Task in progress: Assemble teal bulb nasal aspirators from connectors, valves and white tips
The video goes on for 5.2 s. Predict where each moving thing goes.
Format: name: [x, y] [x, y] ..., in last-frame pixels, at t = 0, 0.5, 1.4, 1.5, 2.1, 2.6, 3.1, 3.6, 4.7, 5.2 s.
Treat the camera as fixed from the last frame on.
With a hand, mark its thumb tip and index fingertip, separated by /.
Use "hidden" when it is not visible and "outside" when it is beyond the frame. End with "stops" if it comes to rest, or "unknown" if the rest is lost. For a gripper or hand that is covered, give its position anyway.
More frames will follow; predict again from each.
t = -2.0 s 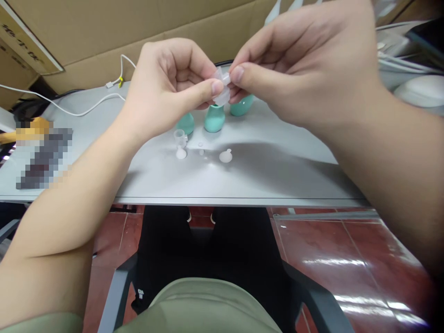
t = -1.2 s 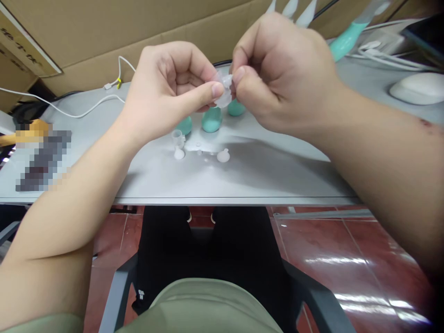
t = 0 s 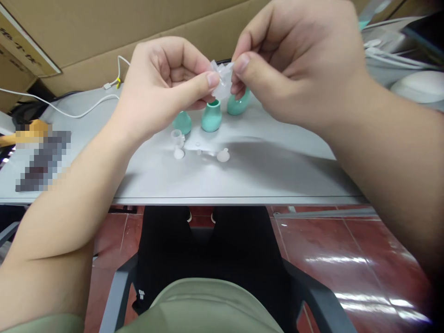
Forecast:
clear plastic connector: [221, 81] [212, 101] [213, 136] [217, 139] stops
white nozzle tip: [223, 155] [223, 155] [223, 155] [223, 155] [223, 141] [224, 77] [218, 75] [219, 69] [226, 74] [226, 76]
small clear valve cap: [228, 69] [232, 120] hidden hidden hidden [230, 143] stops
left hand: [232, 84]/[211, 83] [219, 121]/[218, 87] [210, 145]/[222, 130] [213, 146]/[224, 136] [220, 136]/[222, 148] [211, 89]/[218, 75] [233, 101]/[228, 91] [237, 98]/[238, 76] [245, 89]/[240, 84] [226, 94]/[244, 82]
right hand: [213, 70]/[223, 63] [231, 115]/[229, 117] [233, 123]/[236, 128] [234, 116]/[234, 122] [227, 99]/[224, 108] [215, 97]/[225, 70] [216, 83]/[222, 75] [217, 79]/[222, 58] [217, 93]/[238, 70] [222, 81]/[238, 66]

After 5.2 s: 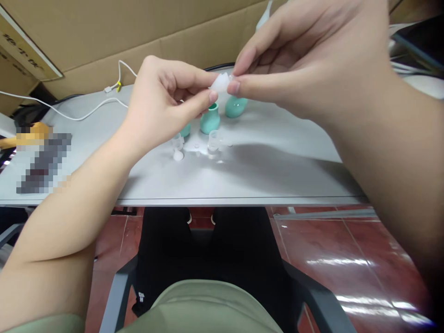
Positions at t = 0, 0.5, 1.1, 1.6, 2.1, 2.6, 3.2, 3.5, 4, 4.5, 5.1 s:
white nozzle tip: [221, 85] [228, 136] [227, 155] [231, 153] [243, 159] stops
small round valve: [231, 78] [247, 138] [249, 151] [267, 152] stops
teal bulb: [235, 107] [235, 107] [235, 107] [235, 107] [235, 107] [248, 93] [224, 83] [207, 91] [206, 89] [212, 94] [210, 96]
clear plastic connector: [240, 81] [240, 81] [240, 81] [240, 81] [240, 81] [256, 67] [254, 51] [234, 73] [231, 86] [237, 92] [248, 84]
white nozzle tip: [250, 59] [250, 59] [250, 59] [250, 59] [255, 56] [284, 32] [301, 11] [275, 47] hidden hidden hidden
small clear valve cap: hidden hidden hidden hidden hidden hidden [302, 24] [275, 58] [269, 79] [278, 85] [313, 64]
left hand: [221, 101]/[237, 91] [221, 135]/[229, 141] [224, 149]/[224, 160] [227, 146]/[234, 154] [250, 119]/[245, 122] [245, 73]/[233, 94] [257, 103]/[259, 39] [253, 86]/[246, 72] [251, 85]/[249, 73] [259, 99]/[262, 78] [248, 111]/[246, 81]
right hand: [217, 90]/[232, 76] [252, 139]/[245, 133] [252, 149]/[247, 151] [254, 145]/[253, 143] [256, 65]/[255, 54] [286, 40]/[290, 42] outside/[312, 4] [280, 42]/[283, 41] [266, 68]/[270, 65] [276, 81]/[279, 78] [299, 44]/[287, 62]

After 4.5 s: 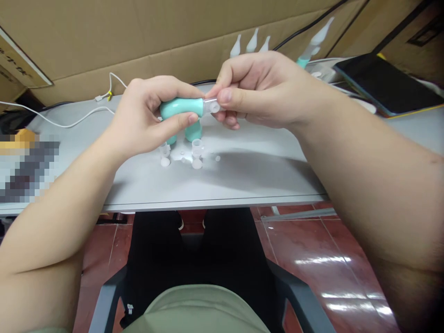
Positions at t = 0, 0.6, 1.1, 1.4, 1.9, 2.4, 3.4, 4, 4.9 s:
teal bulb: [180, 109] [177, 111] [172, 97] [175, 108] [189, 113] [202, 123] [205, 133] stops
clear plastic connector: [212, 105] [220, 99] [228, 80] [232, 82] [244, 99] [239, 100] [237, 105] [220, 99] [224, 105]
white nozzle tip: hidden hidden [249, 79] [248, 77] [254, 88] [248, 92] [246, 74] [224, 95] [223, 104]
small clear valve cap: [215, 107] [233, 95] [242, 77] [240, 78] [247, 92] [242, 94] [239, 99] hidden hidden
left hand: [201, 118]/[206, 102] [195, 126]/[197, 103] [185, 75]/[181, 63] [180, 90]/[176, 82] [197, 109]/[190, 88] [220, 110]/[208, 110] [236, 99]/[228, 104] [223, 115]/[221, 110] [220, 122]/[224, 115]
right hand: [208, 106]/[219, 102] [218, 83]/[220, 91] [231, 66]/[232, 77] [229, 58]/[234, 77] [233, 75]/[225, 87] [230, 83]/[239, 93] [227, 85]/[242, 80] [220, 101]/[227, 95] [226, 106]/[230, 101]

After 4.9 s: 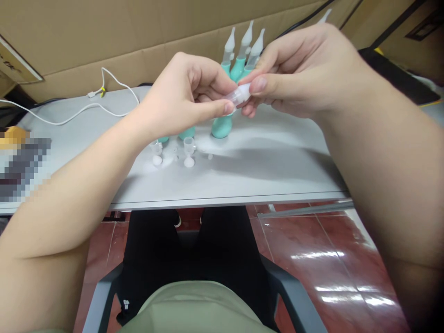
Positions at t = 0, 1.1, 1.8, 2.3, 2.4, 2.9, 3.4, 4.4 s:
clear plastic connector: [234, 98] [219, 121] [219, 121] [219, 97] [219, 97] [216, 96] [219, 99] [223, 103]
white nozzle tip: [245, 92] [249, 138] [233, 156] stops
left hand: [236, 114]/[240, 107] [226, 138]/[227, 119] [230, 137]/[220, 120] [235, 115]/[223, 97] [239, 116]/[222, 99] [247, 113]/[215, 99] [227, 109]/[223, 100] [234, 113]/[228, 102]
right hand: [249, 94]/[246, 92] [255, 145]/[248, 137] [237, 151]/[230, 141] [222, 102]/[226, 89] [222, 104]/[227, 90] [210, 105]/[226, 96] [221, 100]/[231, 99] [227, 104]/[236, 101]

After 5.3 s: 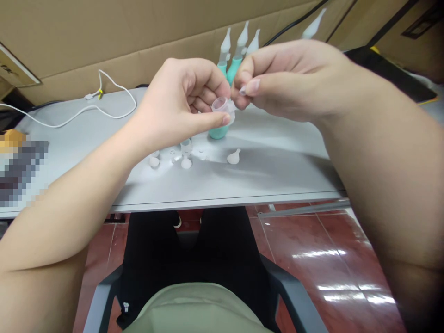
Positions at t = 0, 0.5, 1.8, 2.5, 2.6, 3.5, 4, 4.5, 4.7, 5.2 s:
clear plastic connector: [223, 110] [216, 133] hidden [219, 143] stops
white nozzle tip: [234, 157] [234, 157] [225, 158] [227, 77] [227, 78] [227, 82] [228, 73] [229, 76] [231, 80] [231, 82]
small clear valve cap: [243, 91] [234, 137] hidden [234, 148] stops
left hand: [234, 118]/[227, 110] [216, 139]/[218, 133] [218, 146]/[219, 159] [225, 93]/[210, 97] [234, 106]/[213, 94] [248, 102]/[225, 88] [243, 96]/[226, 81] [225, 89]/[230, 85] [238, 97]/[228, 87] [246, 97]/[230, 92]
right hand: [234, 98]/[244, 93] [240, 137]/[238, 132] [235, 119]/[234, 121] [223, 95]/[230, 66] [222, 91]/[232, 67] [216, 105]/[233, 78] [217, 89]/[228, 68] [220, 89]/[229, 79] [219, 98]/[233, 81] [228, 97]/[246, 76]

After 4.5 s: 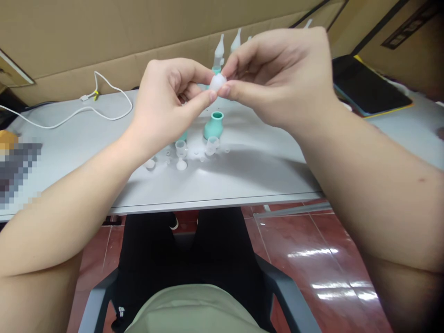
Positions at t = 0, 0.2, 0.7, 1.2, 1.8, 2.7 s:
white nozzle tip: [218, 83] [220, 86] [220, 88] [219, 90] [223, 158] [214, 162]
small round valve: hidden hidden [231, 84] [234, 92] [232, 157] [232, 169]
left hand: [213, 96]/[221, 90] [226, 103]/[219, 92] [235, 103]/[221, 97] [233, 104]/[225, 100] [221, 156]/[212, 161] [224, 158]/[216, 153]
right hand: [211, 94]/[220, 85] [209, 103]/[223, 87] [218, 102]/[235, 82] [229, 96]/[238, 82] [236, 156]/[236, 150] [240, 149]/[237, 148]

